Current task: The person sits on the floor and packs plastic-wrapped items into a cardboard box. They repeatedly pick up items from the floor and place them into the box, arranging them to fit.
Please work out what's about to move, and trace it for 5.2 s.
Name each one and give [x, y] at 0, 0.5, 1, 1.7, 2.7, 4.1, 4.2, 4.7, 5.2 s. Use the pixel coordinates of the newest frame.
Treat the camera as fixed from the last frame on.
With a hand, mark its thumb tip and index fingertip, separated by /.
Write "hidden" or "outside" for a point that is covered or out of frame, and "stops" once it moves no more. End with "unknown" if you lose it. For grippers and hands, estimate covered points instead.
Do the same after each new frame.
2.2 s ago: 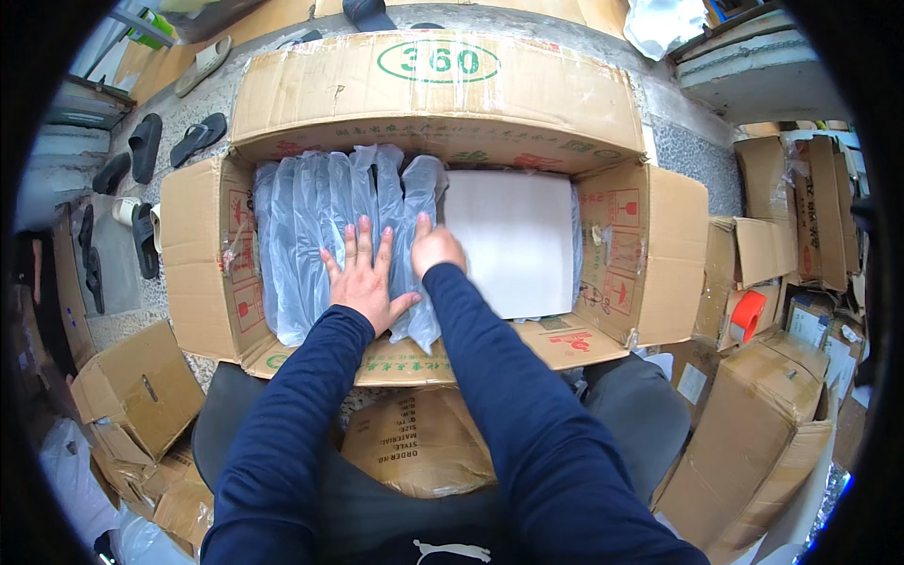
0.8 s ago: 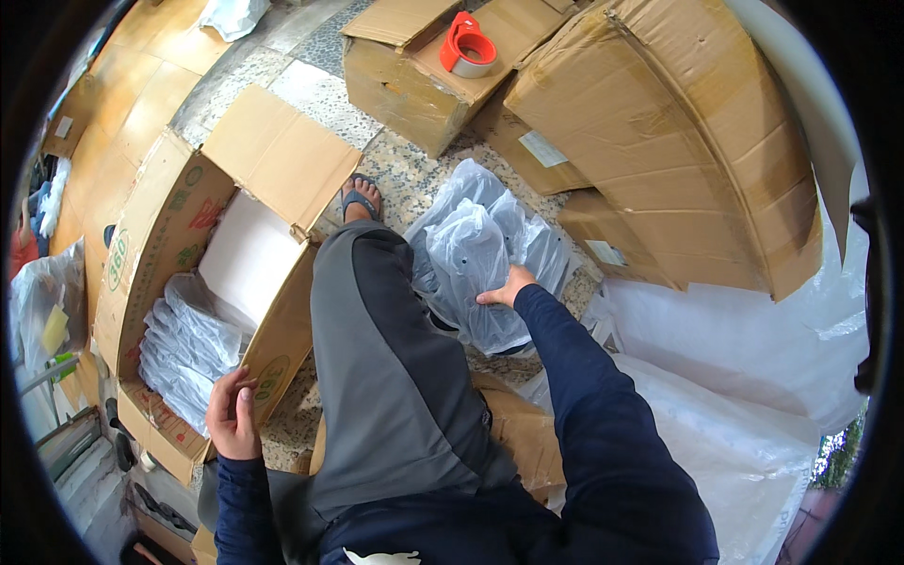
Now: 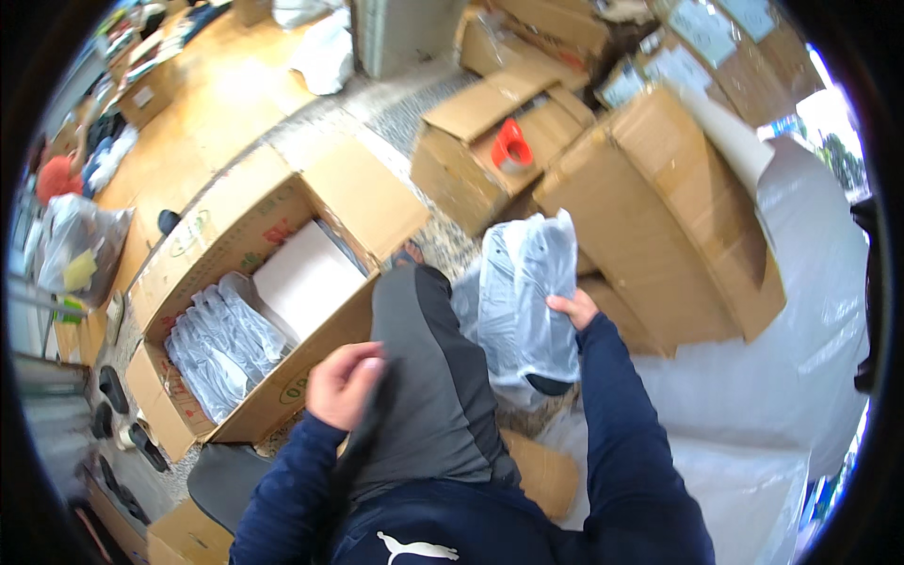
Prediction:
plastic-wrapped dark slippers: [530, 299] [407, 286] [191, 365] [318, 436] [284, 433] [256, 309] stops
plastic-wrapped dark slippers: [555, 290] [431, 269] [422, 282] [284, 361] [292, 372] [267, 299] stops
bundle of plastic-wrapped slippers: hidden hidden hidden hidden hidden hidden [530, 339] [524, 355] [522, 365]
left hand: [367, 362]/[371, 345] [378, 312]/[421, 291] [260, 367]/[210, 312] [305, 410]/[279, 373] [281, 421]/[256, 363] [279, 316]/[278, 301] [268, 326]/[307, 308] [348, 222]/[390, 206] [481, 256]/[480, 223]
right hand: [548, 300]/[539, 286] [428, 307]/[419, 279] [432, 277]/[425, 259] [297, 376]/[300, 337] [298, 358]/[302, 313] [460, 235]/[462, 229] [537, 286]/[555, 285] [519, 359]/[547, 372] [532, 366]/[544, 384]

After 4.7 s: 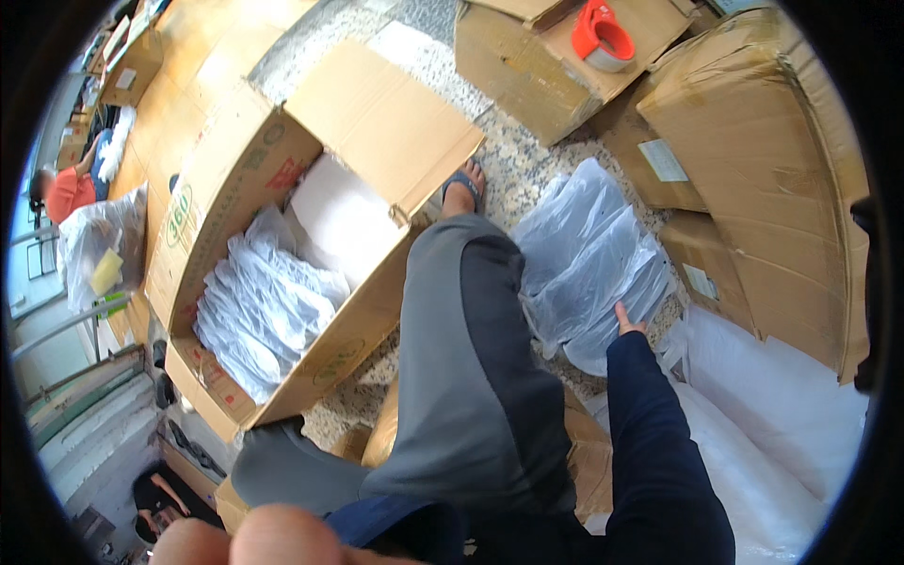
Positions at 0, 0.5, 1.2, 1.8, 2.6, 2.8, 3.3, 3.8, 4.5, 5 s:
bundle of plastic-wrapped slippers: [616, 294] [612, 302] [630, 310] [574, 214] [313, 441] [289, 315] [336, 223] [328, 232] [313, 240] [313, 240]
bundle of plastic-wrapped slippers: [561, 215] [561, 215] [561, 215] [561, 215] hidden hidden hidden hidden [531, 195] [569, 188]
right hand: [610, 304]/[639, 319] [624, 312]/[632, 329] [631, 315]/[645, 309] [551, 248]/[581, 249] [334, 476]/[272, 484] [313, 293]/[294, 237] [337, 219]/[343, 189] [332, 238]/[338, 225] [507, 203]/[508, 191] [556, 181]/[545, 163]

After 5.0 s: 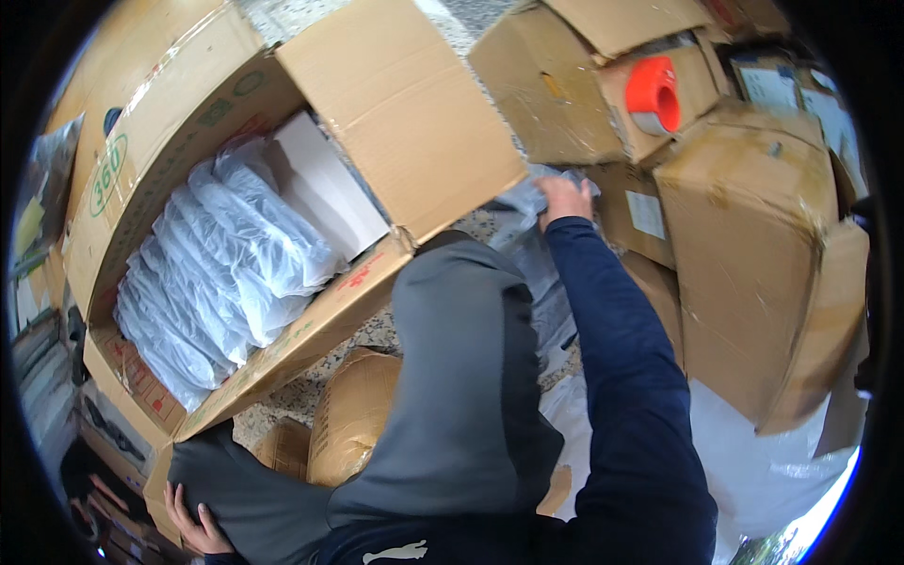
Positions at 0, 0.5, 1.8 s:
bundle of plastic-wrapped slippers: [541, 205] [556, 273] [597, 410]
left hand: [198, 507]/[178, 489] [202, 505]/[183, 488] outside/[372, 557]
right hand: [541, 204]/[535, 183] [530, 305]/[519, 286] [600, 554]/[667, 440]

